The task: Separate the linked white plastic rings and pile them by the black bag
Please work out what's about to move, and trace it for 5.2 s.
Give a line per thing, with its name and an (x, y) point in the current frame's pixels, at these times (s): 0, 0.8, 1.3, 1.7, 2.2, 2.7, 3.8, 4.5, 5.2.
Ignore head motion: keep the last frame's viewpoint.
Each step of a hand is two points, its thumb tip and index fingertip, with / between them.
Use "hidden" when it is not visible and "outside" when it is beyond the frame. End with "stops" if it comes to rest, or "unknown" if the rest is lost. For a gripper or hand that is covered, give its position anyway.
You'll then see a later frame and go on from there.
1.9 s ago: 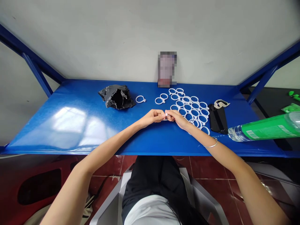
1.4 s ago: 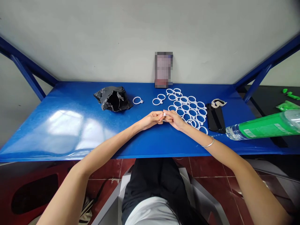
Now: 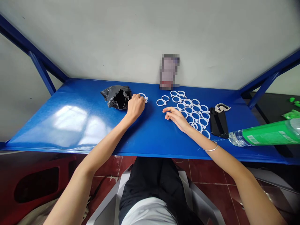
white plastic ring: (160, 103) (159, 107) (163, 114) (166, 116) (166, 114) (164, 112) (142, 99) stops
white plastic ring: (165, 98) (165, 98) (165, 98) (165, 98) (165, 98) (165, 98) (168, 101) (163, 113) (164, 117)
left hand: (146, 99)/(144, 103) (160, 113)/(161, 110) (166, 114)/(163, 116) (168, 113)/(164, 118) (166, 111)/(160, 117) (166, 111)/(163, 116) (155, 104)/(156, 101) (162, 114)/(162, 113) (166, 114)/(163, 121)
right hand: (167, 112)/(164, 111) (166, 112)/(164, 111) (165, 113)/(164, 114) (166, 112)/(170, 120) (166, 110)/(173, 117) (167, 112)/(166, 114) (169, 110)/(164, 102) (163, 115)/(163, 116) (165, 115)/(166, 120)

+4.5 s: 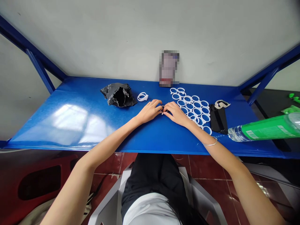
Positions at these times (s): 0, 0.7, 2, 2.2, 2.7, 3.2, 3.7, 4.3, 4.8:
white plastic ring: (163, 110) (165, 114) (166, 112) (165, 111) (154, 99) (143, 95) stops
white plastic ring: (176, 96) (176, 96) (176, 96) (176, 96) (176, 96) (175, 96) (165, 104) (162, 110) (165, 111)
left hand: (162, 111)/(162, 110) (166, 111)/(163, 118) (166, 110)/(160, 116) (165, 109)/(159, 115) (156, 98)/(155, 104) (145, 95)/(144, 99) (157, 104)/(159, 103) (162, 112)/(160, 114) (166, 108)/(163, 113)
right hand: (163, 112)/(163, 114) (165, 112)/(166, 117) (166, 109)/(171, 114) (167, 108)/(172, 114) (167, 109)/(162, 104) (174, 105)/(171, 101) (168, 110)/(161, 110) (165, 114)/(159, 112) (165, 110)/(165, 112)

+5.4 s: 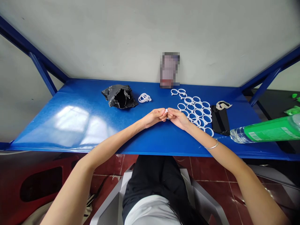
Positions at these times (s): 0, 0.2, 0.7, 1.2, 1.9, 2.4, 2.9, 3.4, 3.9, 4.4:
white plastic ring: (167, 112) (167, 113) (166, 111) (164, 109) (147, 105) stops
white plastic ring: (176, 110) (176, 110) (176, 110) (176, 110) (172, 116) (168, 115) (166, 116) (167, 114) stops
left hand: (167, 110)/(162, 116) (167, 111)/(163, 116) (165, 110)/(160, 114) (163, 104)/(161, 112) (150, 106)/(149, 108) (167, 118)/(166, 116) (168, 113)/(165, 117) (168, 109)/(164, 116) (168, 110)/(161, 117) (167, 109)/(160, 116)
right hand: (168, 109)/(174, 115) (168, 109)/(174, 114) (168, 107)/(173, 112) (169, 108)/(166, 109) (175, 114)/(169, 116) (169, 116)/(164, 116) (166, 116)/(166, 117) (167, 114)/(170, 115) (168, 113)/(173, 116) (169, 111)/(176, 115)

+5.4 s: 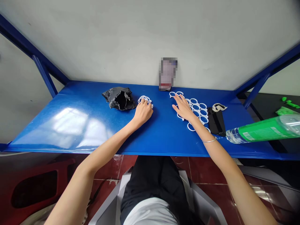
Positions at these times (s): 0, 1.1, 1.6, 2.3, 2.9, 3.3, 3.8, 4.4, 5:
white plastic ring: (172, 94) (171, 103) (163, 113) (164, 115) (165, 115) (164, 113) (157, 105) (148, 104) (148, 104)
left hand: (150, 107)/(149, 109) (159, 112)/(160, 112) (161, 115)/(164, 114) (167, 111)/(160, 120) (166, 111)/(159, 119) (164, 108)/(157, 117) (160, 107)/(157, 112) (151, 106)/(150, 106) (152, 106)/(152, 105)
right hand: (172, 105)/(172, 96) (171, 107)/(168, 105) (165, 113)/(165, 114) (165, 112)/(168, 116) (165, 112)/(168, 115) (166, 110)/(168, 116) (168, 109)/(165, 108) (178, 104)/(177, 97) (179, 104)/(177, 105)

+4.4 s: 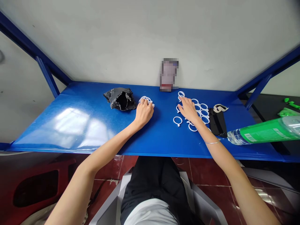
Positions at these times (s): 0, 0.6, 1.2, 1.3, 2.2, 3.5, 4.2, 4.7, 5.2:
white plastic ring: (181, 94) (181, 94) (181, 94) (181, 94) (181, 94) (181, 94) (175, 105) (169, 107) (164, 111)
white plastic ring: (182, 98) (181, 104) (166, 114) (165, 115) (167, 115) (157, 105) (148, 103) (151, 106) (154, 109)
left hand: (152, 106)/(151, 107) (153, 106)/(153, 106) (167, 115)/(165, 118) (167, 113)/(165, 119) (168, 111)/(160, 120) (160, 110)/(156, 113) (152, 105)/(149, 105) (156, 108)/(156, 106) (166, 110)/(166, 115)
right hand: (179, 104)/(177, 98) (180, 104)/(178, 106) (165, 113)/(164, 115) (167, 111)/(165, 111) (167, 110)/(164, 108) (174, 106)/(174, 96) (174, 107)/(172, 106) (170, 108)/(169, 111) (168, 113)/(166, 114)

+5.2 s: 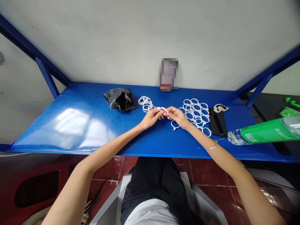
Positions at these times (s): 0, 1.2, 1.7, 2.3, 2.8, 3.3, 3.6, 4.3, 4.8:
white plastic ring: (175, 124) (175, 124) (175, 124) (175, 124) (175, 124) (175, 124) (178, 124) (168, 120) (162, 118)
white plastic ring: (163, 111) (165, 117) (167, 118) (166, 117) (167, 117) (145, 100) stops
left hand: (165, 111)/(166, 115) (169, 117)/(168, 122) (171, 118)/(168, 126) (167, 108)/(160, 121) (167, 115)/(167, 122) (154, 104)/(151, 106) (152, 103)/(150, 106) (166, 120)/(168, 121) (162, 114)/(160, 119)
right hand: (168, 113)/(166, 114) (165, 113)/(171, 121) (165, 113)/(168, 124) (167, 111)/(176, 120) (167, 113)/(167, 117) (177, 118)/(171, 117) (177, 121)/(172, 122) (167, 118)/(167, 117) (166, 114)/(166, 117)

